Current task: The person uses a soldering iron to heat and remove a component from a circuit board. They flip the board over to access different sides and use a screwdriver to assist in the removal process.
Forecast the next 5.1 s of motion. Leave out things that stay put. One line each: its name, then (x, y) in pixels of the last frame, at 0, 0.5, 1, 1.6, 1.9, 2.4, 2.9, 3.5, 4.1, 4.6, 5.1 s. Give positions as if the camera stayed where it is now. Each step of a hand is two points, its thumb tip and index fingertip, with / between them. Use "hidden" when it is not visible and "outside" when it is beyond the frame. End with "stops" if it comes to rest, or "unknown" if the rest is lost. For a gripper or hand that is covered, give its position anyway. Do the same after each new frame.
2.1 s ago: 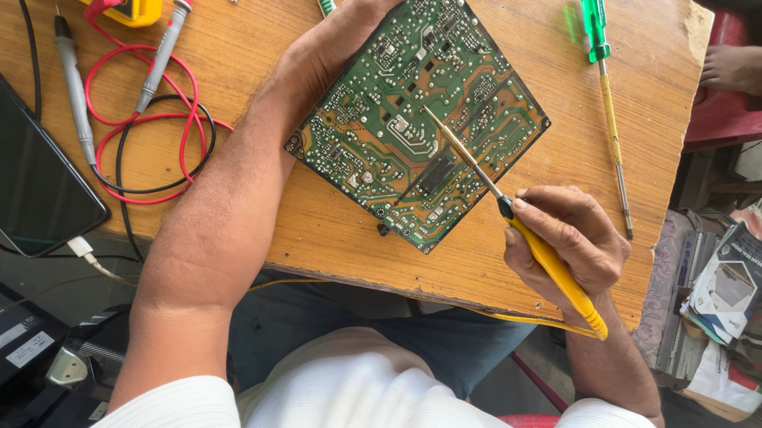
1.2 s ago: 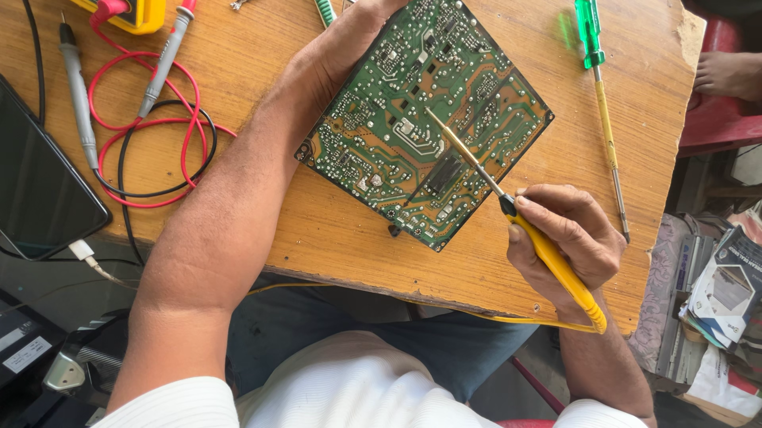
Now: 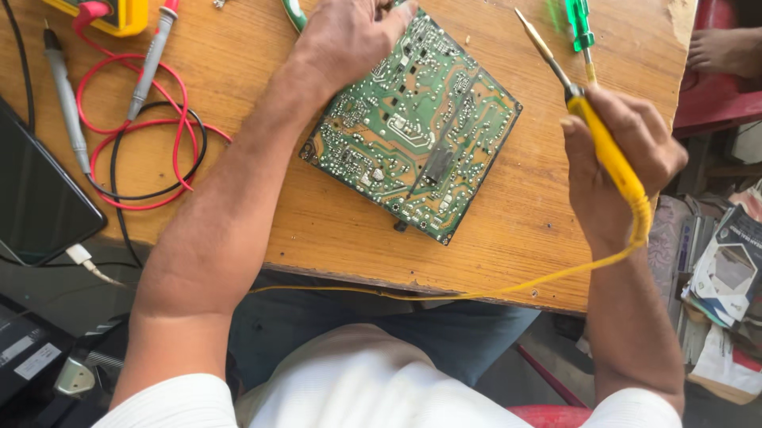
green and brown circuit board: (413, 131) (428, 136) stops
yellow soldering iron: (591, 124) (591, 70) (529, 68) (531, 84) (541, 92) (542, 93) (542, 90) (542, 91) (542, 89) (578, 73) (618, 74)
small black capacitor: hidden (378, 25) (443, 47) (478, 72) (485, 77) (484, 82) (487, 83) (485, 76) (490, 83) (336, 39) (316, 45)
left hand: (403, 13)/(388, 35) outside (435, 49)/(451, 2) (474, 79)/(499, 29) (483, 89)/(500, 70) (485, 92)/(497, 76) (485, 97)/(500, 76) (478, 90)/(491, 69) (484, 97)/(494, 86) (337, 44)/(330, 32) (314, 46)/(310, 37)
right hand: (567, 117)/(590, 94) (572, 58)/(593, 12) (472, 62)/(490, 49) (478, 90)/(490, 77) (488, 95)/(501, 82) (497, 90)/(503, 90) (508, 91)/(507, 81) (508, 89)/(504, 78) (514, 89)/(515, 81) (570, 70)/(565, 31) (641, 68)/(597, 41)

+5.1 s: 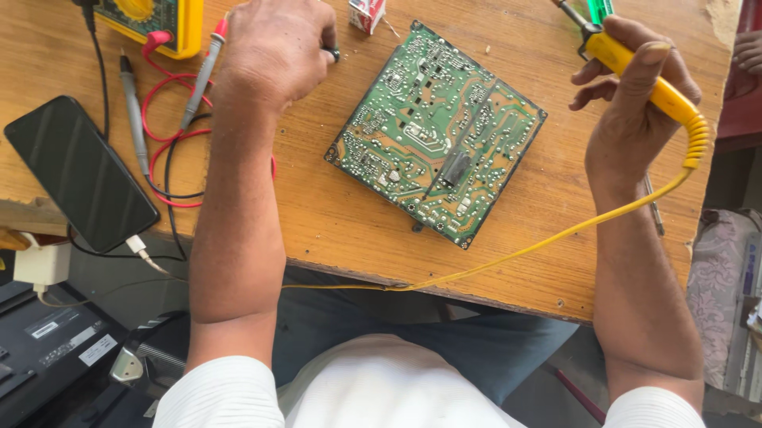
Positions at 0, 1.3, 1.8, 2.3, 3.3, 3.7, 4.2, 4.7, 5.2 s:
green and brown circuit board: (437, 136) (415, 103) (396, 107) (398, 98) (395, 98) (396, 98) (397, 97) stops
yellow soldering iron: (629, 65) (576, 176) (568, 206) (557, 210) (553, 209) (552, 209) (554, 211) (556, 213) (550, 215)
left hand: (331, 55)/(327, 47) (419, 24)/(419, 37) (408, 15)/(401, 26) (412, 16)/(422, 3) (415, 16)/(422, 4) (414, 15)/(421, 4) (414, 15)/(423, 4) stops
right hand: (650, 56)/(607, 34) (551, 175)/(572, 147) (540, 192)/(555, 178) (530, 191)/(542, 181) (529, 191)/(541, 183) (525, 191)/(538, 183) (526, 195)/(541, 185) (533, 196)/(543, 186) (522, 201)/(536, 191)

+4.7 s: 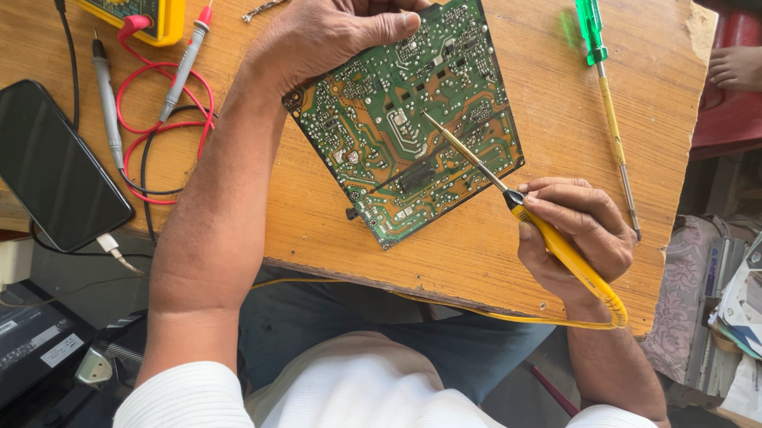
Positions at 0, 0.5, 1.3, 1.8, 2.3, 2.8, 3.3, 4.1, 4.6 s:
green and brown circuit board: (406, 119) (406, 120) (406, 113) (388, 62) (373, 55) (393, 72) (451, 75) (451, 76) (408, 77)
yellow soldering iron: (543, 227) (537, 229) (604, 227) (634, 118) (541, 19) (598, 91) (619, 92) (659, 86) (553, 171)
left hand: (412, 27)/(423, 17) (411, 29)/(422, 18) (406, 16)/(418, 5) outside outside outside outside outside outside
right hand: (521, 210)/(531, 201) (511, 215)/(524, 205) (586, 218)/(600, 195) (607, 112)/(645, 75) outside (577, 71)/(581, 46) (583, 80)/(601, 68) (644, 87)/(668, 50) (543, 154)/(544, 138)

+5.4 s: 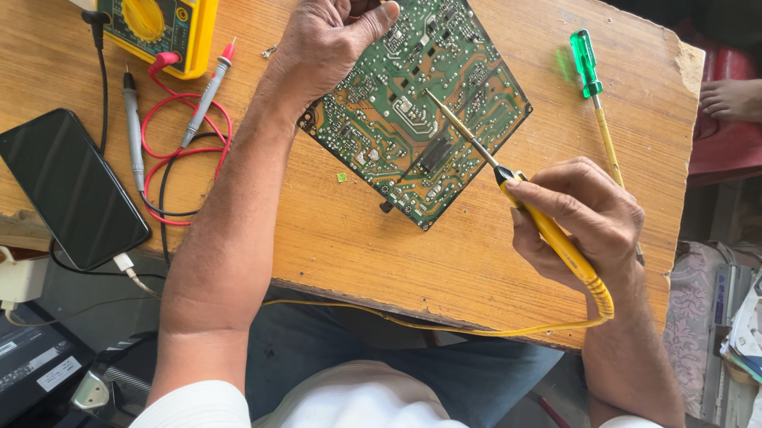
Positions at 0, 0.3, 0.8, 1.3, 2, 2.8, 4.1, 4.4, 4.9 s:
green and brown circuit board: (417, 109) (416, 108) (416, 108) (417, 109) (414, 109) (503, 114) (520, 98) (514, 105) (515, 109)
yellow soldering iron: (532, 212) (531, 210) (529, 212) (528, 212) (569, 176) (558, 199) (627, 120) (623, 126) (623, 129)
left hand: (397, 10)/(402, 17) (395, 6)/(397, 18) (395, 7)/(402, 17) (396, 10)/(402, 19) (394, 9)/(400, 11) (491, 19)/(481, 61) (450, 43)/(453, 24) (439, 37)/(451, 23) (426, 42)/(448, 30)
right hand: (516, 197)/(513, 182) (513, 200)/(510, 184) (513, 203)/(506, 187) (514, 203)/(504, 187) (544, 180)/(560, 152) (510, 200)/(533, 190) (611, 104)/(619, 87) stops

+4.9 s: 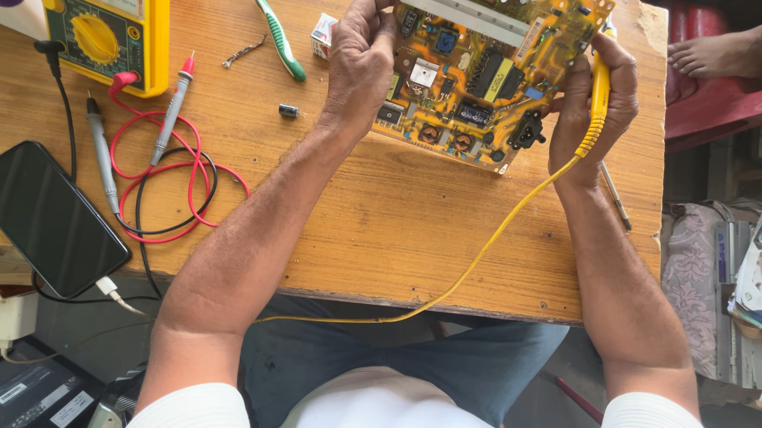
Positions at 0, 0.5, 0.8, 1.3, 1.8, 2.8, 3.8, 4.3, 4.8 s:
green and brown circuit board: (488, 74) (488, 70) (488, 69) (487, 63) (490, 59) (483, 63) (441, 193) stops
yellow soldering iron: (601, 81) (601, 78) (601, 74) (599, 63) (602, 63) (608, 58) (575, 81) (437, 144) outside
left hand: (389, 17)/(409, 2) (391, 16)/(413, 0) (391, 19)/(413, 0) (405, 15)/outside (409, 11)/outside (403, 24)/outside (489, 82)/(489, 30) (424, 137)/(431, 101) outside
right hand: (580, 58)/(589, 38) (582, 58)/(591, 36) (582, 56)/(589, 34) (582, 50)/(586, 31) (586, 50)/(592, 28) (595, 44)/(602, 23) (563, 86)/(587, 43) (518, 140)/(525, 104) (523, 127)/(510, 117)

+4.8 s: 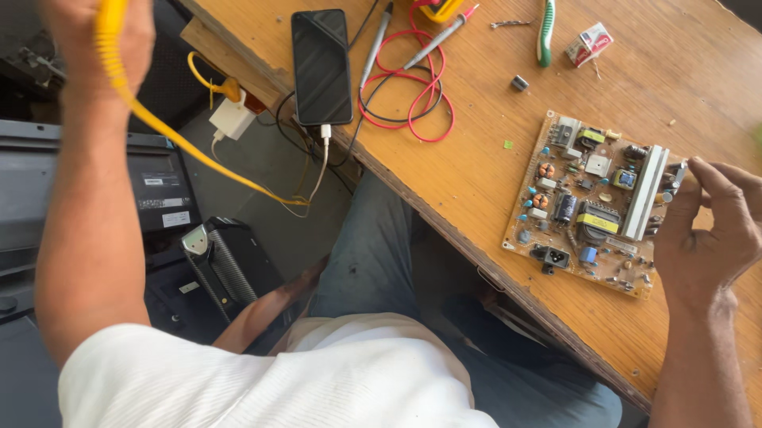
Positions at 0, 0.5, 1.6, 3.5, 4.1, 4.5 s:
yellow soldering iron: (109, 18) (245, 26) hidden hidden hidden hidden
green screwdriver handle: outside outside hidden hidden hidden (671, 110)
left hand: outside (239, 10)/outside unknown
right hand: (697, 184)/(691, 169) (733, 170)/(722, 161) outside outside (696, 128)/(716, 133) outside

